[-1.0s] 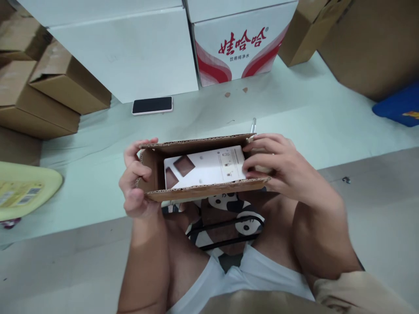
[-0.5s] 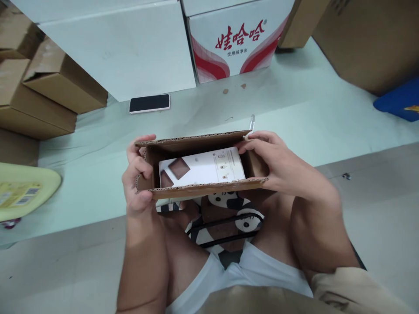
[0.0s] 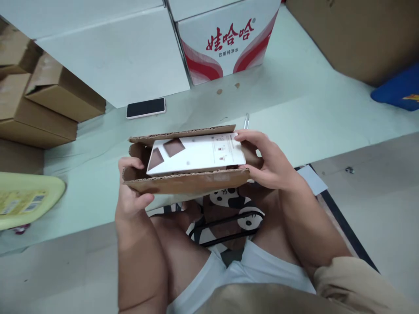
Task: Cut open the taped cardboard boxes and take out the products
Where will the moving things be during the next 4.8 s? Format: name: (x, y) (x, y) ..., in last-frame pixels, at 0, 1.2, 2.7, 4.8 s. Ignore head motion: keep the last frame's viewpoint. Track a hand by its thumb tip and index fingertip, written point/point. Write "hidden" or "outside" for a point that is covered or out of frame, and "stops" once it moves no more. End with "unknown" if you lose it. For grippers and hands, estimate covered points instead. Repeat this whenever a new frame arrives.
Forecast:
open brown cardboard box: (190, 174) (104, 138) stops
white Super Meal product box: (195, 154) (221, 165) (208, 107) (236, 65)
left hand: (160, 198)/(142, 169) (171, 188)/(164, 150) (187, 145)/(196, 142) (198, 165)/(206, 163)
right hand: (239, 168)/(233, 143) (244, 142)/(249, 127) (223, 127)/(226, 112) (158, 160)/(153, 156)

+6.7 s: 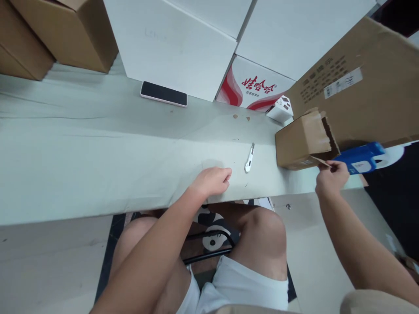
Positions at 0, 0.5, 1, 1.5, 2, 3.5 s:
open brown cardboard box: (304, 141) (291, 118) (281, 102) stops
white utility knife: (249, 159) (249, 159) (249, 159) (245, 159) (170, 90) (283, 165)
taped brown cardboard box: (80, 33) (80, 33) (80, 33) (80, 33) (80, 33) (216, 165)
left hand: (222, 182)/(224, 184) (220, 178)/(222, 179) (221, 174)/(222, 175) (219, 180)/(224, 181) (205, 176)/(211, 174) (203, 153)/(190, 132)

